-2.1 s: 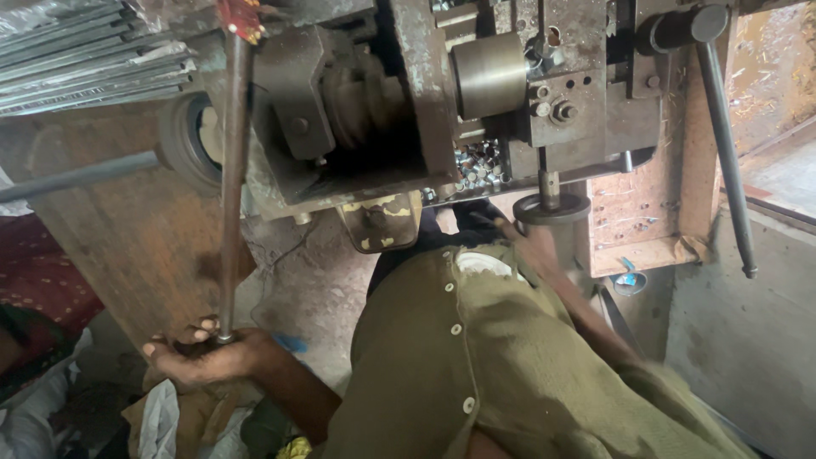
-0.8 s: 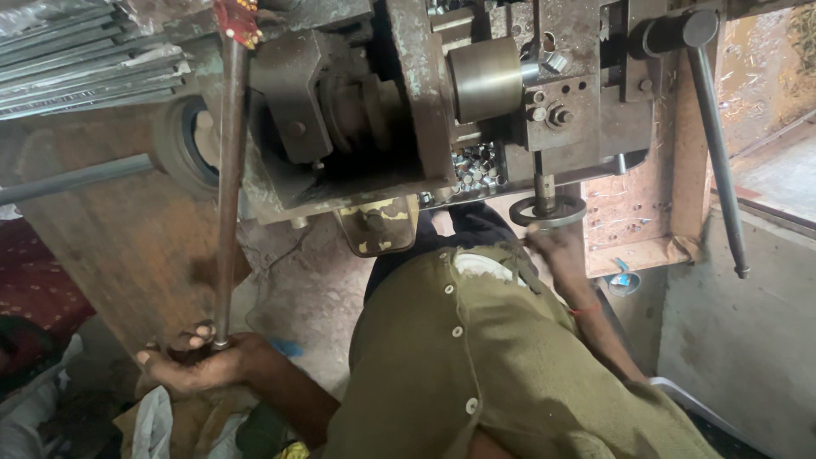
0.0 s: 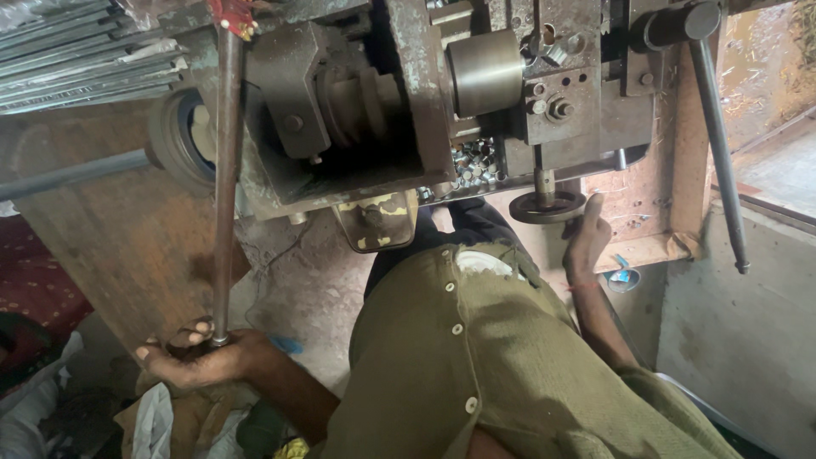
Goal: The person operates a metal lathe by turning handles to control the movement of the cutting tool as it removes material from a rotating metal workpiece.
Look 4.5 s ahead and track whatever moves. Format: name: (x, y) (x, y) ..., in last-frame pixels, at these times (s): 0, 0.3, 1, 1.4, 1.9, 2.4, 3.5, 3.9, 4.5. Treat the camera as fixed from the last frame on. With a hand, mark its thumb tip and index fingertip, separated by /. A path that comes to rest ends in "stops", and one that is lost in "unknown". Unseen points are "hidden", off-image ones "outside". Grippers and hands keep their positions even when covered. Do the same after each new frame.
long metal lever with red cloth: (227, 172) (226, 173) (233, 175) (229, 173) (226, 170) (228, 172) (244, 173) (231, 179) (234, 172)
right hand: (594, 198)/(566, 212) (512, 212)/(515, 215) (522, 216)/(524, 215) (523, 226)/(520, 221) (602, 199)/(563, 200) (596, 196)/(568, 225) (525, 228)/(528, 228) (522, 226)/(522, 219) (610, 197)/(569, 205)

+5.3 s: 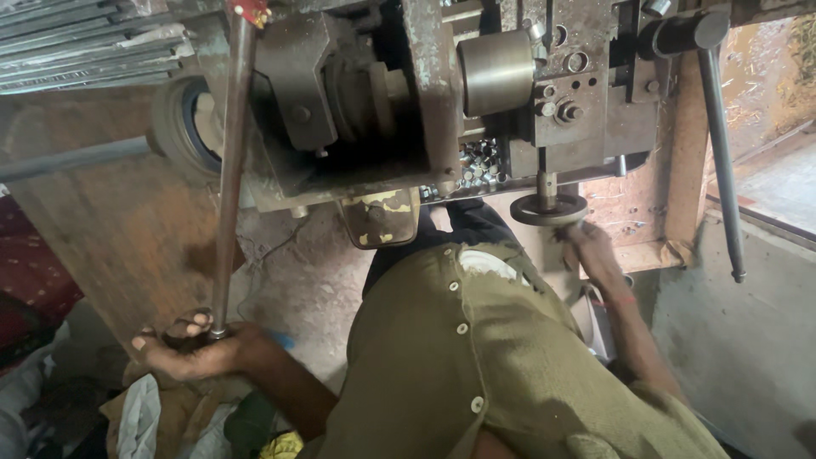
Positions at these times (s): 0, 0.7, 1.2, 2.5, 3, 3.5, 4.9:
left hand: (183, 320)/(136, 340) (173, 324)/(134, 330) (177, 322)/(137, 333) (148, 339)/(124, 336) (126, 345)/(141, 322) (182, 322)/(142, 341) (180, 336)/(144, 343)
right hand: (558, 229)/(551, 234) (557, 221)/(546, 222) (586, 203)/(559, 216) (534, 236)/(536, 240) (527, 221)/(520, 208) (527, 221)/(524, 214) (512, 213)/(518, 221)

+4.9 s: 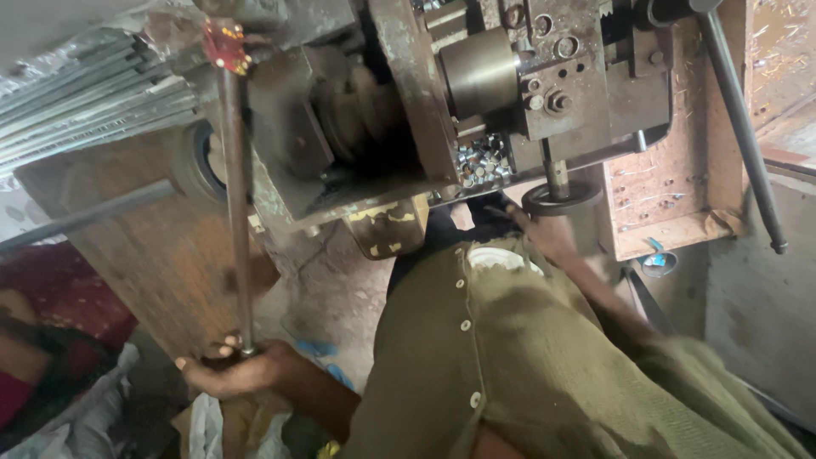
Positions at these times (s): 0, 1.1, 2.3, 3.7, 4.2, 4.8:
left hand: (206, 353)/(175, 361) (212, 350)/(171, 360) (193, 367)/(185, 354) (204, 348)/(167, 364) (187, 369)/(199, 349) (209, 345)/(170, 354)
right hand: (525, 206)/(533, 213) (577, 208)/(568, 202) (623, 181)/(590, 212) (559, 209)/(556, 198) (616, 187)/(579, 192) (593, 192)/(572, 211)

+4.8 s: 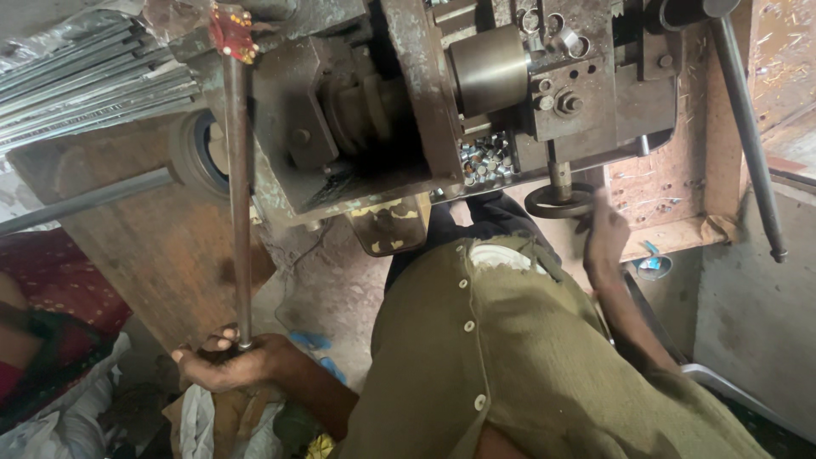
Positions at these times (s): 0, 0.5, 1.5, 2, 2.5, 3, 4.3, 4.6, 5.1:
left hand: (208, 339)/(168, 348) (204, 340)/(168, 345) (170, 361)/(199, 347) (174, 364)/(185, 341) (185, 361)/(171, 347) (197, 348)/(162, 360) (173, 361)/(188, 343) (198, 350)/(180, 343) (190, 354)/(174, 341)
right hand: (597, 194)/(574, 212) (569, 221)/(563, 230) (552, 218)/(546, 223) (621, 186)/(584, 213) (540, 217)/(539, 217) (537, 225)/(536, 227) (617, 191)/(578, 199) (620, 188)/(589, 224) (547, 206)/(555, 203)

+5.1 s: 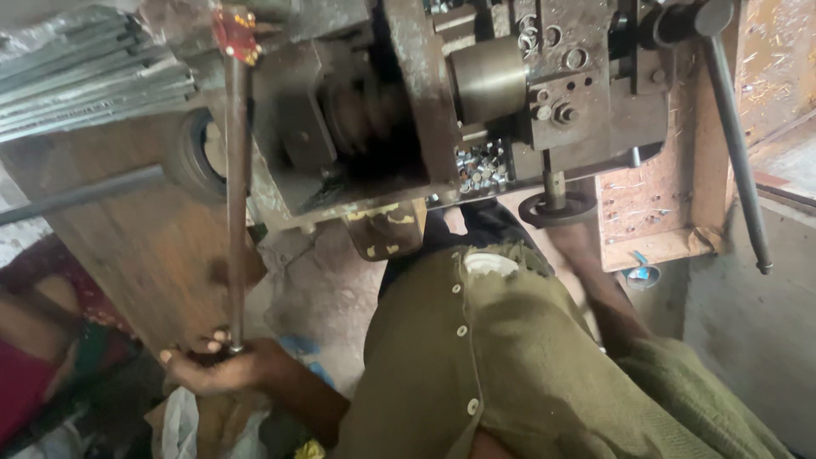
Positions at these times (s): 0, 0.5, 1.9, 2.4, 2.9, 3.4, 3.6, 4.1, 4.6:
long metal lever with red cloth: (237, 186) (245, 190) (236, 191) (239, 194) (233, 193) (259, 189) (258, 192) (250, 194) (238, 196)
left hand: (185, 360)/(168, 346) (223, 340)/(182, 363) (173, 367)/(173, 353) (168, 372)/(167, 354) (163, 374)/(169, 357) (225, 362)/(185, 375) (248, 344)/(204, 360) (223, 354)/(177, 372) (162, 379)/(181, 358)
right hand: (542, 213)/(549, 210) (540, 214)/(539, 210) (617, 196)/(586, 230) (543, 216)/(541, 214) (562, 217)/(570, 199) (556, 215)/(565, 200) (553, 214)/(563, 199) (526, 220)/(528, 213) (539, 223)/(538, 217)

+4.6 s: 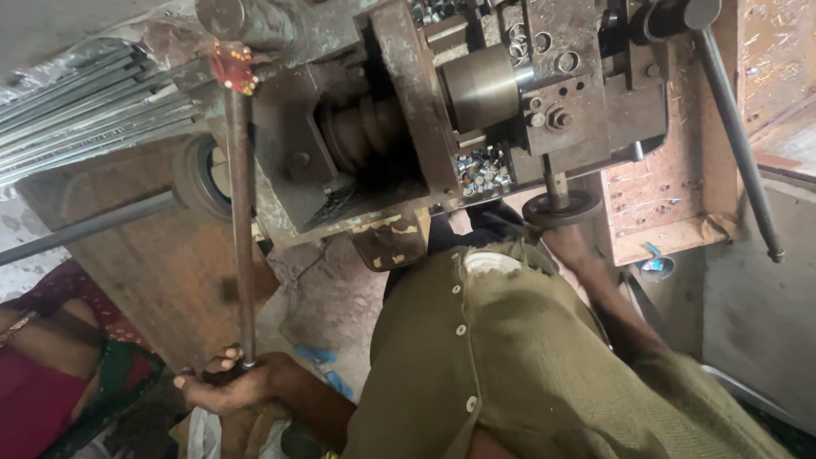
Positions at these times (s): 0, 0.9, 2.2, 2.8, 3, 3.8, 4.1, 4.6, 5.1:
left hand: (173, 387)/(191, 365) (180, 387)/(182, 360) (220, 352)/(183, 371) (177, 384)/(191, 366) (178, 384)/(193, 368) (179, 387)/(181, 361) (180, 386)/(191, 364) (169, 380)/(171, 367) (190, 370)/(165, 368)
right hand: (542, 221)/(541, 215) (623, 195)/(587, 225) (539, 219)/(539, 211) (567, 213)/(562, 203) (541, 223)/(538, 223) (622, 190)/(590, 229) (580, 207)/(567, 231) (564, 230)/(557, 236) (527, 220)/(535, 216)

